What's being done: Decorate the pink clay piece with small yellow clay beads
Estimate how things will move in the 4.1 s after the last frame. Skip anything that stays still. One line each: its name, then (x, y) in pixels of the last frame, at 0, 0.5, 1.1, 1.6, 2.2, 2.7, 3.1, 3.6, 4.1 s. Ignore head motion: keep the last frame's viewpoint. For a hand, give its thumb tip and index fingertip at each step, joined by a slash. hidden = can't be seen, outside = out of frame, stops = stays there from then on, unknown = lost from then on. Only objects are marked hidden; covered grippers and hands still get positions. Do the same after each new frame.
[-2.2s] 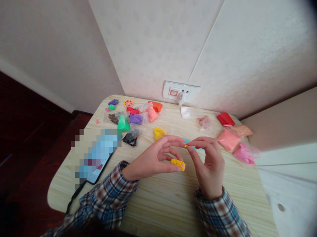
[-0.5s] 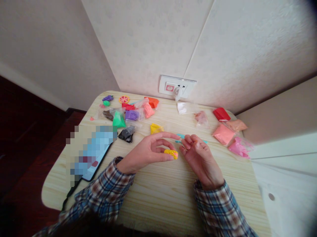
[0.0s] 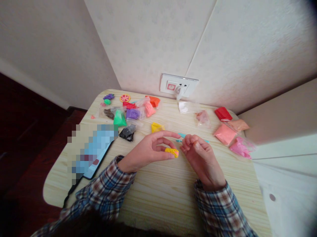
pink clay piece covered in yellow beads: (172, 152) (172, 152) (171, 152) (167, 143) (163, 139) (164, 140) (165, 140) (169, 146) (171, 151)
left hand: (179, 159)/(180, 139) (179, 159)/(181, 139) (178, 159)/(180, 137) (173, 149)/(173, 129) (170, 144)/(169, 125) (171, 145)/(170, 127) (172, 145)/(171, 128) (176, 151)/(176, 132) (179, 157)/(180, 136)
right hand: (193, 141)/(189, 146) (179, 149)/(182, 150) (178, 150)/(174, 150) (199, 142)/(184, 138) (178, 150)/(173, 138) (186, 143)/(185, 138) (193, 143)/(190, 148) (184, 148)/(184, 152) (176, 152)/(175, 151)

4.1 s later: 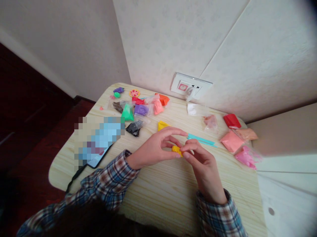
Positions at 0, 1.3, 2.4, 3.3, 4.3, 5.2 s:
pink clay piece covered in yellow beads: (177, 151) (178, 151) (176, 160) outside hidden hidden
left hand: (184, 158)/(187, 137) (185, 156)/(188, 135) (181, 169)/(188, 149) outside/(213, 218) unknown
right hand: (182, 152)/(180, 151) (191, 154)/(183, 147) (188, 147)/(187, 144) (219, 211)/(214, 186) unknown

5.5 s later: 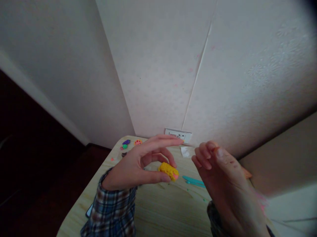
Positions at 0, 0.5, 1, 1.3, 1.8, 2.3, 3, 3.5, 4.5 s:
pink clay piece covered in yellow beads: (169, 172) (173, 174) (173, 182) (173, 178) (182, 172) (181, 166) (185, 182) (198, 212) (192, 173)
left hand: (178, 186)/(186, 144) (182, 191)/(192, 146) (185, 203)/(195, 147) (187, 194)/(192, 145) (198, 185)/(201, 144) (195, 173)/(195, 137) (199, 203)/(203, 146) outside/(230, 165) (202, 183)/(198, 167)
right hand: (211, 146)/(208, 160) (224, 146)/(222, 177) (201, 181)/(192, 187) (185, 177)/(175, 174) (191, 172)/(185, 168) (198, 171)/(194, 172) (211, 167)/(206, 159) (208, 162)/(210, 165) (225, 178)/(215, 187)

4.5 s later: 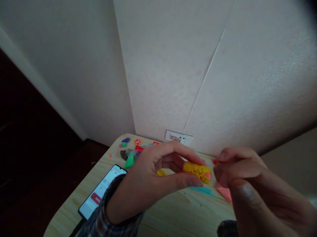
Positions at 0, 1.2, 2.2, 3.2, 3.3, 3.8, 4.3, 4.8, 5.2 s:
pink clay piece covered in yellow beads: (198, 172) (204, 170) (171, 211) stops
plastic bag of yellow clay: (161, 173) (161, 173) (161, 173) (165, 178) (166, 178) (165, 177) (169, 181) (165, 176) (159, 172)
left hand: (207, 184)/(203, 167) (227, 195)/(209, 163) (176, 214)/(179, 210) (164, 179)/(168, 175) (164, 178)/(167, 176) (165, 178)/(167, 174) (169, 181)/(171, 177) (163, 176)/(167, 171) (156, 174)/(164, 164)
right hand: (231, 181)/(220, 189) (224, 181)/(207, 164) (209, 196)/(202, 194) (176, 178)/(173, 179) (175, 178)/(172, 179) (172, 182)/(168, 178) (175, 180)/(175, 185) (176, 179)/(178, 182) (189, 173)/(185, 181)

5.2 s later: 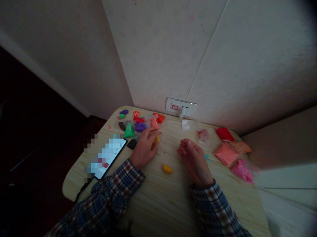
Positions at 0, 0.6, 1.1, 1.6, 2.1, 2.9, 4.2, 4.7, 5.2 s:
pink clay piece covered in yellow beads: (167, 169) (168, 170) (166, 161) (166, 160) (167, 161) (167, 163) stops
plastic bag of yellow clay: (157, 140) (154, 138) (154, 138) (154, 138) (154, 138) (154, 138) (165, 152) (166, 154) (154, 140)
left hand: (154, 143)/(162, 133) (169, 173)/(171, 168) (170, 166)/(171, 160) (172, 167)/(171, 159) (171, 167)/(169, 159) (168, 166)/(168, 154) (166, 153)/(172, 137) (165, 154)/(173, 140) (153, 143)/(161, 132)
right hand: (186, 139)/(182, 147) (188, 147)/(187, 152) (174, 159)/(176, 165) (170, 160)/(171, 164) (170, 157)/(173, 158) (182, 149)/(181, 153) (173, 154)/(171, 155) (172, 154)/(172, 159) (189, 144)/(184, 149)

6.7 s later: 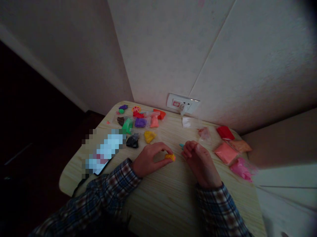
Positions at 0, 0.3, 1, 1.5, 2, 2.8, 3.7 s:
pink clay piece covered in yellow beads: (170, 157) (168, 153) (167, 150) (165, 149) (165, 148) (164, 147) (169, 162)
left hand: (174, 160)/(173, 157) (173, 156)/(170, 152) (172, 153)/(168, 148) (172, 153)/(167, 147) (171, 152)/(167, 146) (170, 150)/(166, 146) (178, 155)/(175, 153)
right hand: (195, 143)/(192, 153) (189, 145)/(188, 147) (187, 145)/(183, 145) (183, 148)/(183, 143) (189, 145)/(186, 144) (190, 143)/(184, 137) (198, 137)/(176, 134)

